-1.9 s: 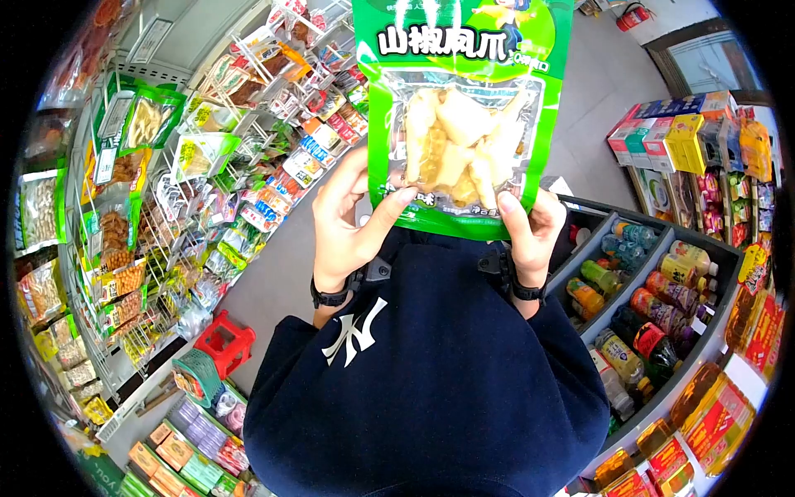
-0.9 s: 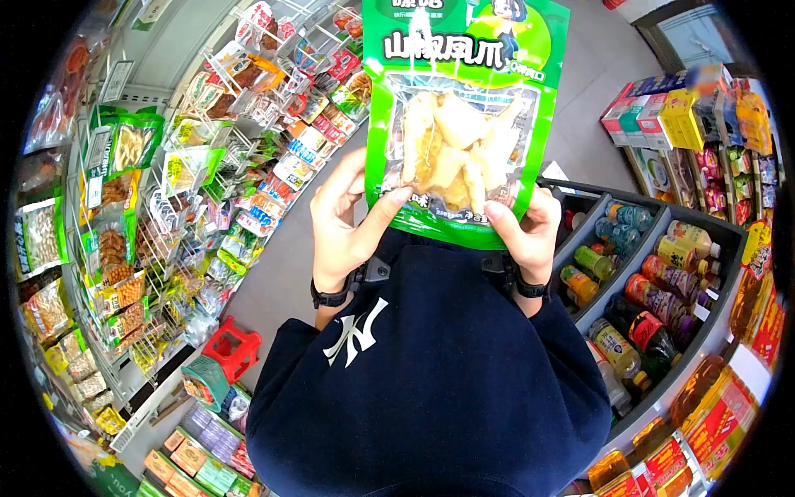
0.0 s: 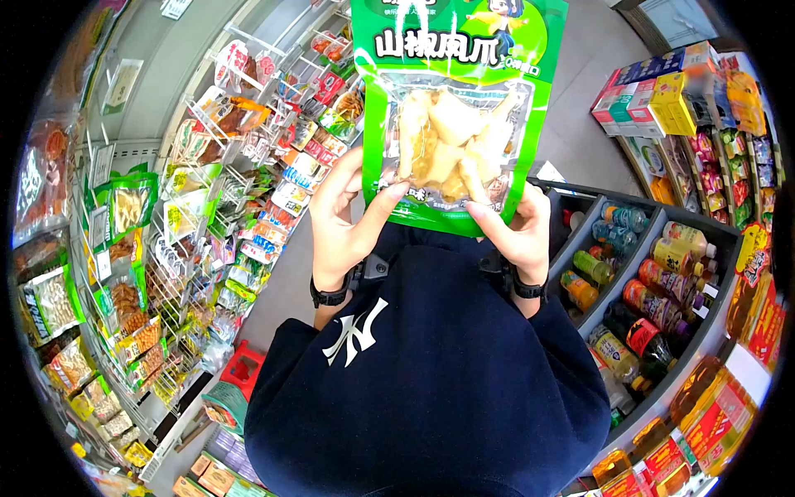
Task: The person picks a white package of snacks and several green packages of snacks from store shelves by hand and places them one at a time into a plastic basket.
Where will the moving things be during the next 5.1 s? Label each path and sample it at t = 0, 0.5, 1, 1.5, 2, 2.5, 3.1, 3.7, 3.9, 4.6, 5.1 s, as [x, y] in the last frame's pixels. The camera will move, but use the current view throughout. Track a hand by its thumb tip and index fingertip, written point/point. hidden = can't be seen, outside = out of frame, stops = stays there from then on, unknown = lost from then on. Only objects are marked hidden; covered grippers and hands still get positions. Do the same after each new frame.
green chicken feet snack package: [455, 114] [474, 55] [454, 10] outside outside outside outside [487, 33] [489, 35] [496, 25] [462, 49]
left hand: [401, 183]/[383, 142] [414, 112]/[397, 68] [399, 55]/[387, 23] [377, 31]/[371, 7] [368, 23]/[361, 1] [373, 26]/[370, 4] [377, 33]/[375, 9] [407, 66]/[425, 35] [411, 51]/[421, 24] [427, 3]/outside [428, 37]/[427, 30]
right hand: [471, 206]/[474, 187] [482, 137]/[482, 119] [472, 85]/[472, 70] [450, 49]/[449, 44] [437, 32]/[437, 30] [439, 34]/[441, 30] [448, 47]/[452, 41] [503, 56]/[502, 54] [504, 59]/[501, 58] [512, 35]/[508, 36] [476, 52]/[474, 50]

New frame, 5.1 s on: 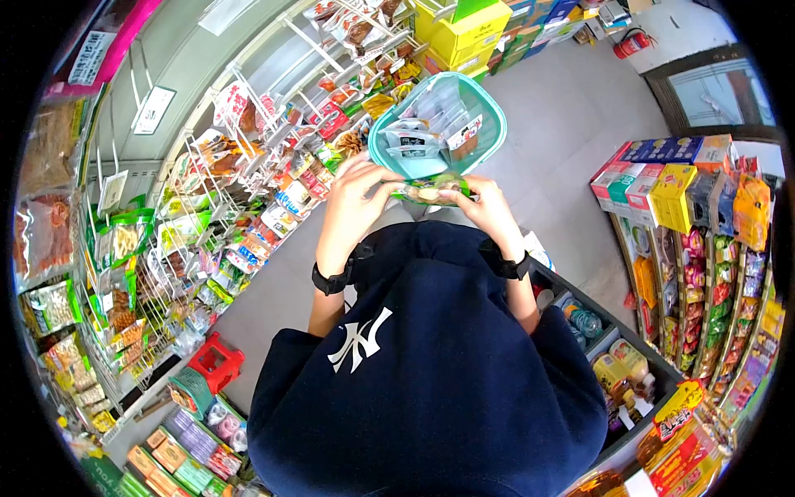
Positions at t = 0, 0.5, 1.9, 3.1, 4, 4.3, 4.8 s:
green chicken feet snack package: [432, 191] [434, 167] [412, 141] [412, 146] [406, 151] stops
left hand: [396, 184]/[397, 175] [414, 159]/[414, 156] [418, 149]/[419, 148] [397, 150]/[397, 148] [320, 249]/[321, 247] [304, 265]/[304, 262] [271, 290]/[270, 287]
right hand: [449, 189]/[450, 181] [452, 160]/[451, 161] [485, 195]/[480, 190] [494, 179]/[489, 178] [459, 169]/[455, 169] [421, 172]/[418, 171] [378, 204]/[376, 203]

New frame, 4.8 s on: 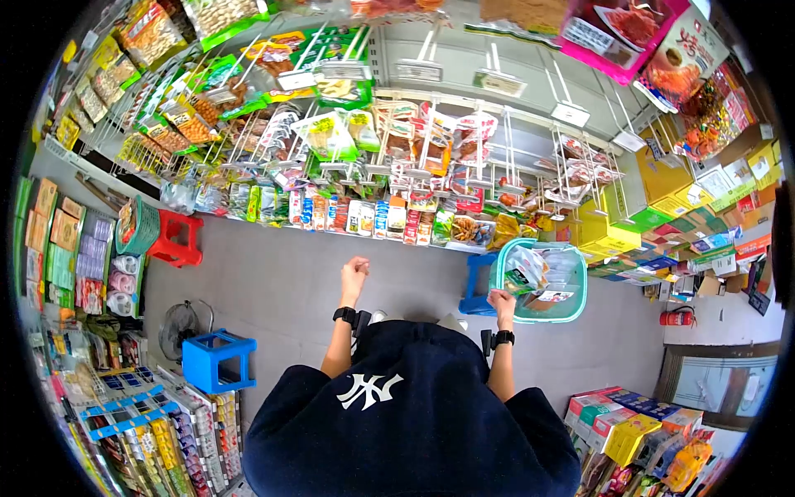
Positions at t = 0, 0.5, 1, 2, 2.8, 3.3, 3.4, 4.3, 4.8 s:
green chicken feet snack package: [343, 84] [343, 84] [343, 84] [343, 84] [343, 84] [339, 81] [339, 80] [322, 104] [312, 121]
left hand: [366, 261]/[368, 259] [309, 281]/[311, 279] [280, 291]/[281, 288] [266, 235]/[267, 230] [294, 119]/[293, 108] [313, 94]/[308, 81] [311, 91]/[308, 81] [297, 106]/[303, 105] [280, 123]/[291, 122]
right hand: [494, 288]/[492, 287] [452, 279]/[448, 277] [414, 267]/[412, 264] [374, 200]/[372, 197] [356, 108]/[368, 93] [356, 104]/[366, 86] [356, 105]/[366, 87] [333, 110]/[343, 99] [318, 127]/[330, 114]

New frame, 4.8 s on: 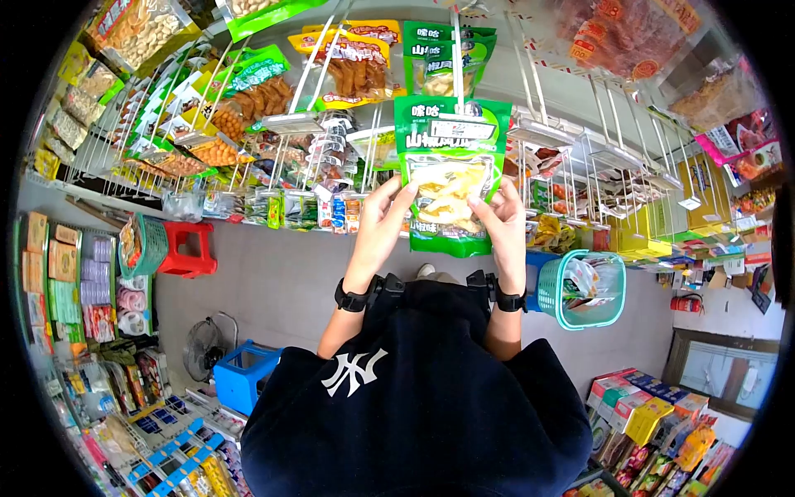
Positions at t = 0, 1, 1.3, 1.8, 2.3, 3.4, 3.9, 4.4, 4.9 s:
green chicken feet snack package: [450, 176] [432, 234] [425, 263] [405, 330] [366, 349] [350, 356] [346, 374] [350, 383] [370, 383]
left hand: [414, 184]/[423, 177] [382, 239]/[392, 239] [370, 270]/[384, 260] [342, 346]/[353, 332] [305, 371]/[319, 354] [310, 393]/[310, 385] [298, 408]/[305, 398] [301, 419]/[312, 413] [315, 413]/[323, 404]
right hand: [473, 196]/[482, 173] [445, 264]/[451, 245] [437, 297]/[445, 273] [415, 379]/[429, 349] [389, 415]/[396, 381] [375, 422]/[379, 406] [373, 434]/[378, 418] [382, 438]/[388, 416] [380, 438]/[387, 420]

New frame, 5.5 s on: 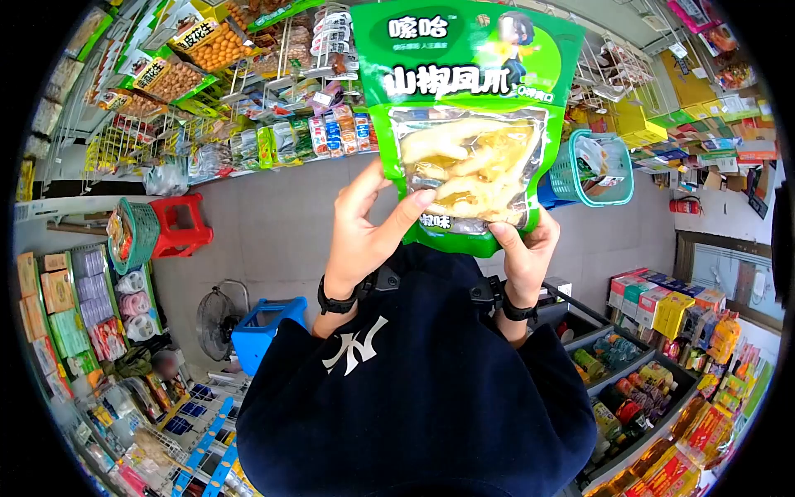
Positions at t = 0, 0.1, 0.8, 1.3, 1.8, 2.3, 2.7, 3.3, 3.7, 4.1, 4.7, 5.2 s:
green chicken feet snack package: [466, 134] [456, 137] [442, 165] [429, 169] [417, 168] [429, 138] [441, 143] [474, 132] [472, 133] [460, 147] [486, 159] [470, 163]
left hand: [428, 190]/[420, 154] [429, 192]/[419, 155] [421, 184]/[417, 159] [410, 185]/[407, 163] [379, 186]/[375, 162] [393, 169]/[385, 141] [407, 169]/[399, 147] [435, 173]/[419, 134] [422, 174]/[410, 139] [407, 188]/[396, 147] [423, 207]/[414, 176] [405, 213]/[393, 203]
right hand: [492, 220]/[496, 201] [490, 220]/[493, 203] [482, 244]/[487, 231] [473, 247]/[479, 233] [450, 232]/[453, 206] [464, 208]/[463, 183] [473, 211]/[473, 186] [493, 209]/[493, 180] [493, 210]/[493, 179] [482, 222]/[483, 191] [499, 236]/[500, 199] [485, 242]/[486, 202]

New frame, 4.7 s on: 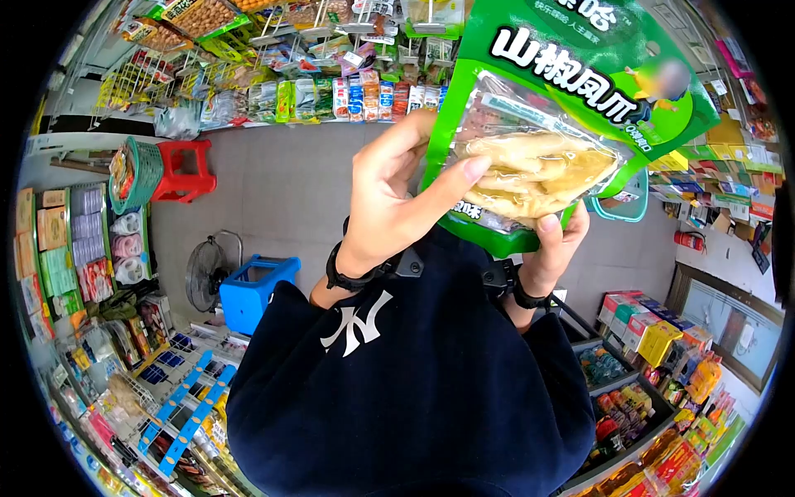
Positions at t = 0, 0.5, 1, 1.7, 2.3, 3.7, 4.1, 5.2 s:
green chicken feet snack package: [547, 129] [531, 129] [523, 129] [559, 120] [649, 163] [712, 262] [707, 264] [667, 194]
left hand: [479, 161]/[474, 127] [460, 163]/[449, 149] [451, 160]/[445, 147] [503, 136]/[498, 121] [623, 179]/[625, 149] [710, 259]/[710, 246] [706, 266]/[707, 254] [679, 176]/[677, 173]
right hand: [541, 215]/[544, 178] [527, 217]/[530, 178] [520, 217]/[525, 181] [551, 203]/[553, 174] [630, 225]/[627, 199] [694, 290]/[696, 279] [692, 291]/[695, 281] [658, 212]/[655, 209]

